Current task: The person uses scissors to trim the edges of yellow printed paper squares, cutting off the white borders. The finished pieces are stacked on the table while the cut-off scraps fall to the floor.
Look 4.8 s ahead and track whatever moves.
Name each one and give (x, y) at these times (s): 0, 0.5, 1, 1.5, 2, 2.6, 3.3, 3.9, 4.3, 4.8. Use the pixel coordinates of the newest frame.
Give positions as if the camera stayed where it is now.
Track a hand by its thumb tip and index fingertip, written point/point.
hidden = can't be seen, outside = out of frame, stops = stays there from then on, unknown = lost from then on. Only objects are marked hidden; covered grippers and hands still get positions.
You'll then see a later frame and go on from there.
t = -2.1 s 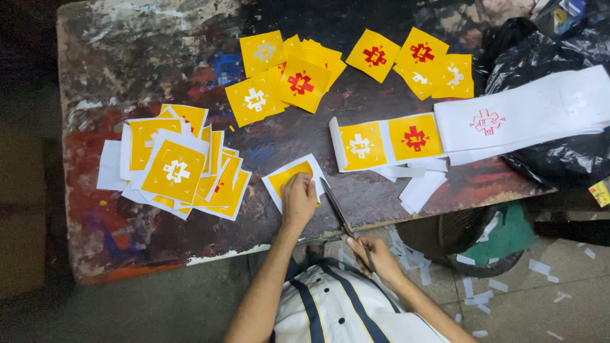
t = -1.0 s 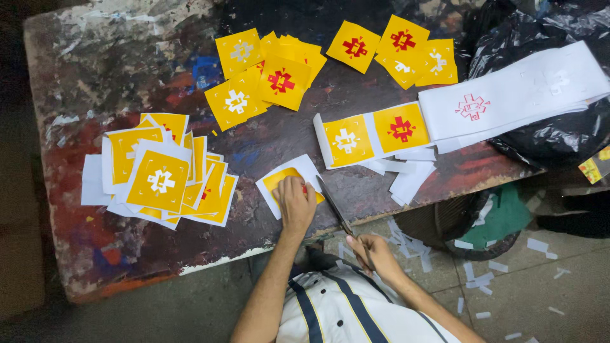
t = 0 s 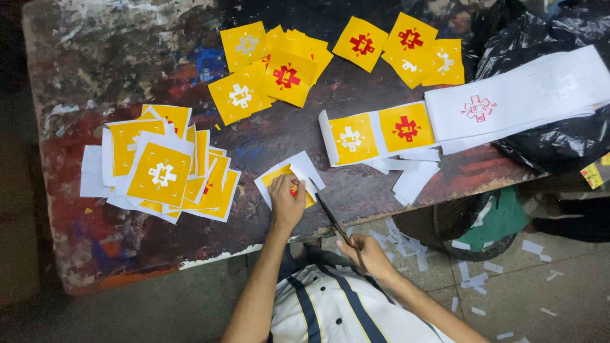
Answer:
large metal scissors: (341, 231) (334, 224) (327, 210) (320, 198) (349, 219) (345, 219) (335, 229) (346, 234) (331, 235) (324, 230)
left hand: (303, 183)/(297, 182) (302, 183)/(296, 182) (303, 184)/(297, 183) (303, 183)/(296, 186) (305, 213)/(295, 206) (309, 187)/(287, 180) (296, 185)/(292, 183) (293, 191)/(288, 189) stops
right hand: (339, 242)/(351, 257) (330, 231)/(347, 249) (326, 224)/(341, 241) (320, 211)/(333, 229) (356, 235)/(364, 256) (351, 231)/(360, 251) (337, 241)/(353, 259) (351, 254)/(364, 270) (333, 254)/(348, 265) (324, 238)/(335, 255)

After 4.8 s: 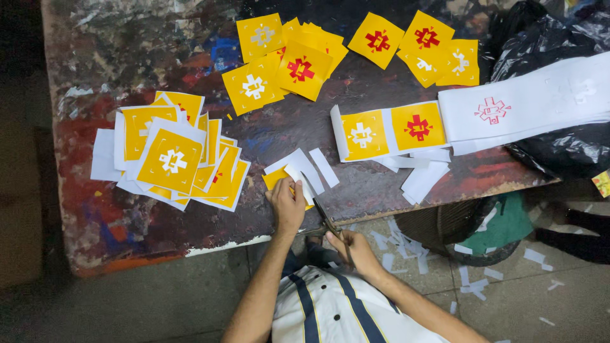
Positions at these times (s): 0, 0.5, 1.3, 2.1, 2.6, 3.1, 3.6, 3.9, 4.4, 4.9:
large metal scissors: (331, 226) (327, 222) (317, 201) (352, 223) (340, 219) (330, 216) (330, 218) (340, 234) (316, 222) (310, 216)
yellow paper square with red emblem: (288, 184) (287, 185) (285, 187) (288, 182) (282, 179) (274, 179) (266, 190) (266, 192) stops
left hand: (299, 183)/(296, 182) (299, 184)/(296, 183) (300, 186)/(295, 189) (320, 184)/(295, 173) (303, 173)/(287, 171) (293, 170)/(286, 175) (279, 183)/(274, 182) (278, 183)/(273, 178) (277, 183)/(267, 174) (274, 183)/(258, 168)
right hand: (330, 234)/(340, 251) (329, 235)/(344, 254) (316, 214)/(331, 233) (359, 234)/(365, 255) (348, 230)/(354, 249) (334, 225)/(347, 243) (334, 230)/(345, 246) (346, 253)/(360, 266) (312, 232)/(330, 245) (307, 226)/(328, 243)

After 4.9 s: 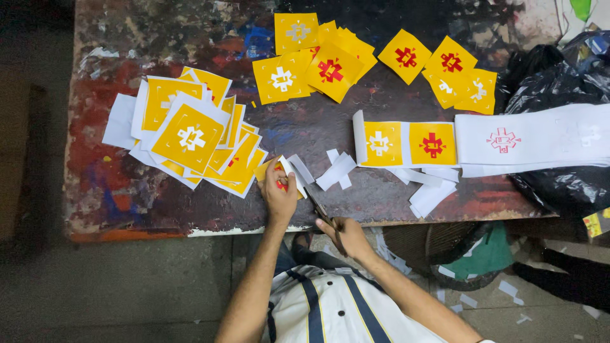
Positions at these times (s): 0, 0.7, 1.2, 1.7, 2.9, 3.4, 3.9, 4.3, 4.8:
large metal scissors: (322, 212) (316, 200) (350, 220) (389, 219) (417, 225) (413, 225) (400, 223) (378, 218) (393, 226)
yellow paper square with red emblem: (280, 181) (280, 180) (277, 171) (345, 128) (344, 123) (311, 57) (289, 69) stops
yellow paper square with white emblem: (191, 137) (191, 137) (191, 137) (191, 137) (191, 137) (191, 137) (197, 137) (190, 142) (287, 165)
left hand: (291, 175)/(278, 158) (293, 175)/(284, 165) (288, 165)/(283, 153) (321, 136)/(314, 115) (394, 234)/(395, 227) (301, 66)/(300, 68) (221, 139)/(197, 122) (188, 158)/(162, 140) (263, 170)/(261, 160)
right hand: (318, 221)/(336, 241) (315, 210)/(333, 229) (355, 237)/(372, 253) (392, 239)/(400, 259) (420, 247)/(425, 268) (414, 246)/(421, 268) (404, 244)/(412, 265) (384, 236)/(396, 255) (397, 244)/(403, 263)

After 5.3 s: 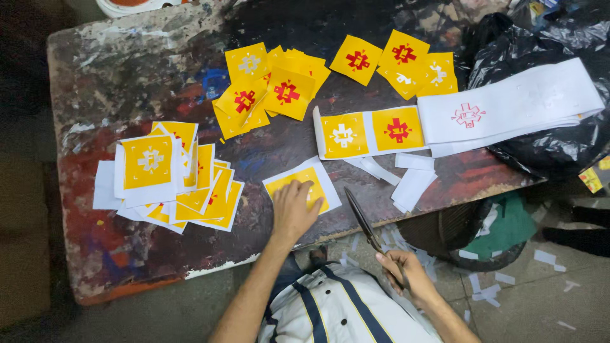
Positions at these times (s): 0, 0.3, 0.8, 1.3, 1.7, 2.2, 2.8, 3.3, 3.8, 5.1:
large metal scissors: (372, 238) (368, 244) (368, 255) (345, 236) (338, 230) (334, 230) (333, 226) (327, 213) (326, 208) (338, 234)
yellow paper square with white emblem: (301, 191) (302, 192) (301, 191) (302, 191) (300, 190) (299, 191) (298, 192) (296, 192) (294, 193) (288, 197)
left hand: (321, 200)/(308, 183) (330, 196)/(314, 188) (317, 195)/(314, 179) (317, 199)/(316, 183) (316, 199)/(314, 184) (314, 200)/(311, 184) (313, 202)/(310, 185) (313, 202)/(310, 185) (313, 204)/(308, 185) (309, 195)/(301, 191)
right hand: (379, 255)/(390, 274) (377, 263)/(387, 282) (375, 275)/(384, 294) (348, 252)/(359, 270) (338, 245)/(349, 264) (336, 244)/(346, 264) (333, 239)/(345, 259) (326, 224)/(338, 242) (324, 217)/(334, 235) (342, 245)/(353, 264)

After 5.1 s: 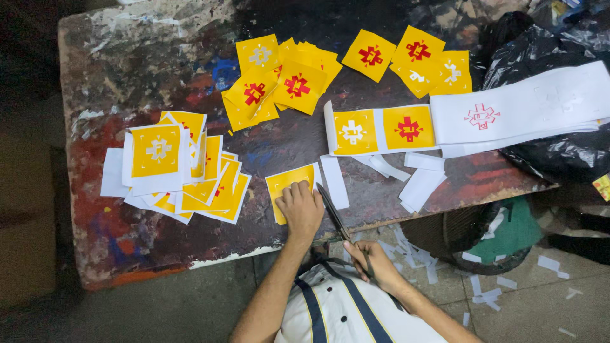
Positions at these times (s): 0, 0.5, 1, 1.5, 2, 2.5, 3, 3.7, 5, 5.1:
large metal scissors: (343, 232) (351, 236) (336, 238) (329, 233) (328, 228) (324, 218) (321, 209) (369, 225) (359, 228) (360, 228)
left hand: (315, 192)/(307, 187) (307, 187)/(304, 182) (304, 185)/(302, 180) (305, 186)/(302, 179) (306, 187)/(301, 177) (306, 187)/(301, 177) (306, 187)/(300, 176) (313, 219)/(305, 199) (324, 197)/(317, 197) (325, 196)/(320, 195)
right hand: (347, 243)/(356, 262) (353, 250)/(362, 269) (336, 250)/(348, 268) (329, 242)/(340, 261) (327, 239)/(340, 259) (321, 226)/(333, 247) (318, 217)/(327, 238) (372, 239)/(378, 260) (364, 241)/(373, 263) (364, 242)/(375, 263)

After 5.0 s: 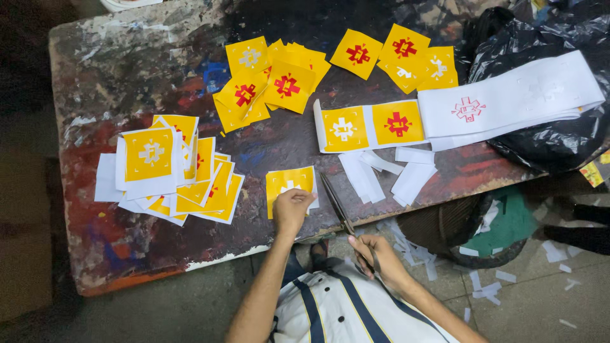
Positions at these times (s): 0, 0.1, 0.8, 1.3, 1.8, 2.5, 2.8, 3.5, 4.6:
large metal scissors: (347, 225) (348, 225) (344, 229) (343, 229) (339, 233) (349, 238) (339, 235) (332, 228) (321, 212)
left hand: (313, 196)/(307, 197) (314, 195)/(310, 194) (319, 209)/(309, 202) (307, 203)/(304, 198) (304, 199)/(300, 189) (303, 186)/(296, 177) (300, 186)/(294, 177) (298, 186)/(293, 176) (298, 187)/(291, 172)
right hand: (352, 238)/(362, 259) (352, 238)/(364, 259) (349, 242)/(359, 262) (348, 243)/(358, 262) (344, 244)/(359, 263) (351, 253)/(364, 269) (338, 246)/(354, 262) (330, 234)/(344, 251) (319, 221)/(335, 239)

